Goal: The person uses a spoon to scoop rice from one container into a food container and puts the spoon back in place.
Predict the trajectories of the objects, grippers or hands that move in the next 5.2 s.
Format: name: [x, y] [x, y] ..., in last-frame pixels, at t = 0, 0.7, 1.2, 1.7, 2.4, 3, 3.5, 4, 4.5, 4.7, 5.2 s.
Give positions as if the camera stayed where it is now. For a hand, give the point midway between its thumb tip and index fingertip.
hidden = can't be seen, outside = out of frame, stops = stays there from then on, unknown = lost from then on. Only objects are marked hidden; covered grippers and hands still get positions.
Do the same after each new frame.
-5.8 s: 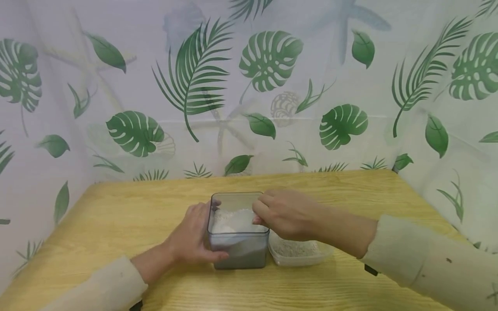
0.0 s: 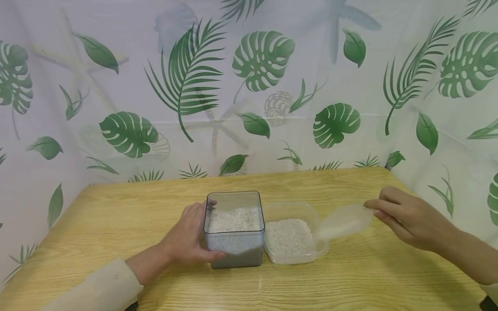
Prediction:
translucent white plastic scoop: [346, 221] [313, 200] [260, 195] [242, 208] [238, 214] [243, 217] stops
right hand: [368, 207] [335, 189] [287, 185] [257, 193] [254, 201] [257, 202] [259, 200] [260, 199] [257, 207] [262, 207] [263, 207]

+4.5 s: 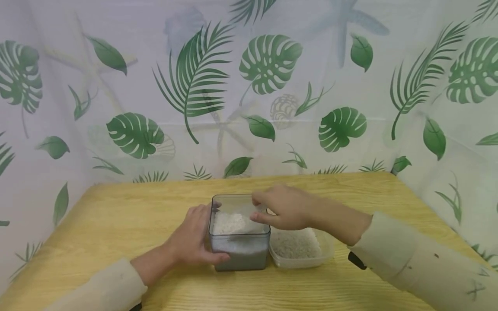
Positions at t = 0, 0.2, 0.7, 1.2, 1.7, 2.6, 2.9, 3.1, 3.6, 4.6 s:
translucent white plastic scoop: [246, 219] [246, 221] [246, 220] [248, 219] [249, 218] [249, 217] [248, 216] [248, 213] [255, 204] [300, 207]
right hand: [262, 209] [267, 210] [268, 210] [270, 208] [275, 211] [277, 212] [278, 215] [280, 213] [291, 206] [329, 212]

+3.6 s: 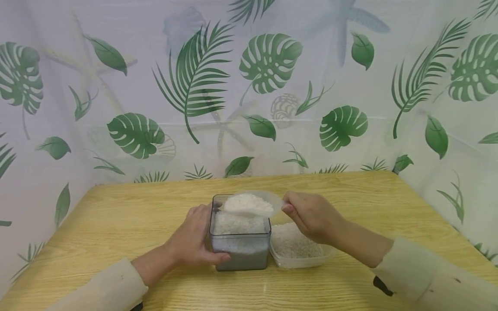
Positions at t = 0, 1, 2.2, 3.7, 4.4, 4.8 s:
translucent white plastic scoop: [255, 204] [301, 207] [307, 219] [306, 224] stops
right hand: [291, 206] [329, 211] [333, 218] [328, 218] stops

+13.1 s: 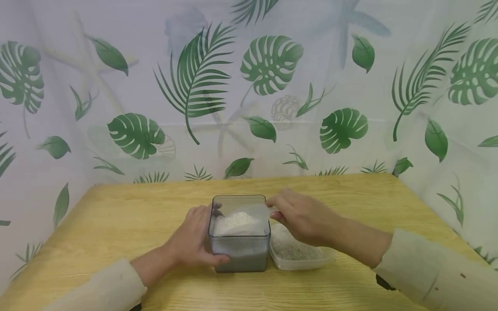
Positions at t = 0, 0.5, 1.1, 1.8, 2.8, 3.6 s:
translucent white plastic scoop: [248, 219] [252, 214] [274, 204] [312, 209] [306, 230] [307, 229]
right hand: [276, 207] [283, 206] [306, 199] [339, 207] [333, 222] [334, 223]

